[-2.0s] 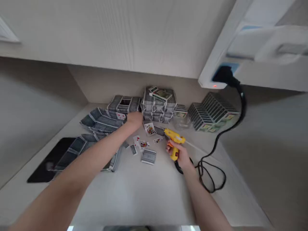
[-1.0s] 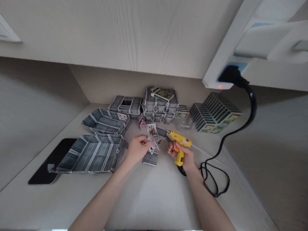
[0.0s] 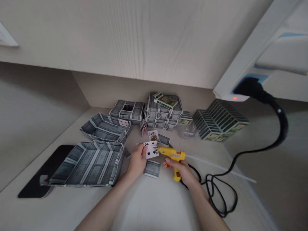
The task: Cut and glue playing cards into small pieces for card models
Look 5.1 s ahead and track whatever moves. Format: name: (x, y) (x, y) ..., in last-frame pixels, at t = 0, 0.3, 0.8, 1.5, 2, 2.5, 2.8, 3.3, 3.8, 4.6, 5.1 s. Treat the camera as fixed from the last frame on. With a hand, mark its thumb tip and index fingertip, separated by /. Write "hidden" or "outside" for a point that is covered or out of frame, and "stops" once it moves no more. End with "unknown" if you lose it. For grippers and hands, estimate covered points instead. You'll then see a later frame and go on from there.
yellow hot glue gun: (175, 156) (175, 157) (174, 157) (175, 157) (174, 158) (174, 157) (173, 159) (175, 158) (176, 158) (197, 154) (194, 154)
right hand: (167, 161)/(165, 159) (168, 159)/(167, 159) (167, 160)/(166, 160) (167, 159)/(169, 164) (166, 161)/(169, 166) (167, 159)/(170, 165) (166, 161)/(169, 165) (168, 159)/(171, 165) (169, 158)/(173, 164) (191, 155)/(194, 156) (194, 153)/(200, 165)

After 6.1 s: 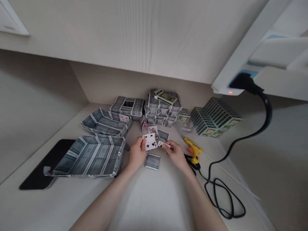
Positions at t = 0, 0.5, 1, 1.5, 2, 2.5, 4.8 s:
folded spades playing card: (150, 142) (154, 147) (155, 149) (157, 153) (157, 158) (157, 162) (92, 155)
small white card strip: (164, 144) (161, 148) (163, 148) (165, 147) (164, 150) (162, 153) (100, 159)
left hand: (145, 141)/(146, 144) (149, 144)/(150, 147) (151, 145)/(152, 147) (152, 144)/(158, 147) (160, 153)/(159, 152) (161, 158)/(157, 159) (160, 154)/(157, 159)
right hand: (164, 145)/(165, 148) (162, 147)/(163, 152) (162, 147)/(163, 151) (163, 147)/(166, 151) (162, 151)/(164, 154) (160, 152)/(163, 157) (149, 141)/(148, 136)

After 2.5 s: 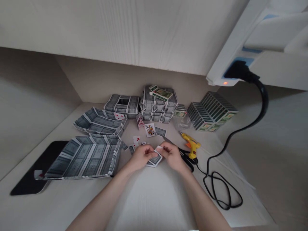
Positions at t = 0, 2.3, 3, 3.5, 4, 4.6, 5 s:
yellow hot glue gun: (193, 144) (193, 144) (189, 142) (187, 140) (185, 139) (184, 138) (177, 140)
folded spades playing card: (155, 159) (86, 156) stops
small white card strip: (159, 150) (95, 159) stops
folded hearts playing card: hidden hidden hidden hidden (141, 121) (143, 145) (139, 140)
left hand: (158, 154)/(155, 156) (158, 151)/(154, 156) (155, 150)/(151, 158) (144, 138)/(144, 126) (141, 129)/(143, 120) (142, 139)/(144, 141) (148, 138)/(147, 135)
right hand: (158, 149)/(160, 153) (144, 138)/(143, 133) (185, 145)/(194, 143) (184, 145)/(192, 139) (179, 148)/(181, 144) (176, 149)/(180, 145) (171, 152)/(177, 147)

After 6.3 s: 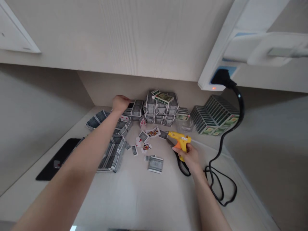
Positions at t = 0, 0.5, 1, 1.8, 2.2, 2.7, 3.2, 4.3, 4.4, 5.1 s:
yellow hot glue gun: (181, 141) (182, 140) (177, 143) (167, 148) (173, 147) (174, 147) (174, 147) (189, 144) (187, 147) (177, 147)
folded hearts playing card: hidden hidden hidden (147, 151) (154, 149) (150, 145) (152, 147) (148, 142) (147, 140) (134, 135)
left hand: (131, 101)/(129, 101) (129, 97)/(127, 101) (180, 154)/(174, 163) (145, 140)/(149, 145) (155, 147)/(156, 149) (146, 143)/(147, 145) (146, 145)/(148, 146) (142, 141)/(143, 143) (140, 140)/(142, 141) (126, 135)/(127, 132)

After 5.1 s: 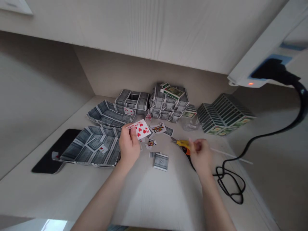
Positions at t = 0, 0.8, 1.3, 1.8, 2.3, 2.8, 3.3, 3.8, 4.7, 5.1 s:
yellow hot glue gun: (185, 146) (192, 148) stops
folded hearts playing card: (141, 130) (150, 136) (154, 140) (155, 142) (157, 146) (156, 150) (158, 153) (160, 155) (161, 153) (100, 130)
small face-card strip: (151, 143) (159, 139) (164, 142) (166, 140) (168, 141) (166, 143) (165, 146) (167, 144) (168, 144) (112, 133)
left hand: (134, 129)/(134, 127) (145, 133)/(146, 136) (149, 136)/(151, 139) (154, 138)/(155, 138) (155, 140)/(159, 139) (160, 144)/(158, 142) (160, 147)/(159, 141) (164, 147)/(160, 153) (156, 138)/(157, 151) unknown
right hand: (188, 142)/(192, 144) (161, 141)/(161, 144) (164, 142)/(162, 141) (165, 141)/(164, 141) (167, 140)/(167, 141) (165, 143)/(163, 144) (165, 146)/(163, 147) (167, 143)/(165, 145) (171, 138)/(168, 141) (123, 132)/(123, 120)

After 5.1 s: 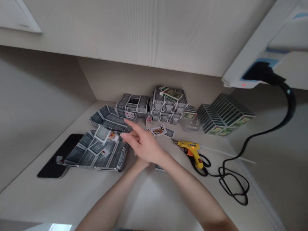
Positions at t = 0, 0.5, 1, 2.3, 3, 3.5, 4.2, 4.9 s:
yellow hot glue gun: (192, 150) (192, 150) (192, 150) (192, 150) (191, 147) (189, 133) (178, 139) (181, 138)
folded hearts playing card: (103, 133) (99, 148) stops
small face-card strip: (114, 137) (107, 153) stops
folded hearts playing card: (149, 119) (150, 119) (153, 123) (176, 157) (159, 142) (151, 137) (157, 141) (157, 140)
right hand: (125, 135)/(124, 123) (151, 122)/(154, 121) (155, 123)/(155, 124) (178, 154)/(174, 154) (187, 151)/(195, 151) (181, 140)/(187, 143) (178, 147)/(180, 147) (182, 147)/(182, 147)

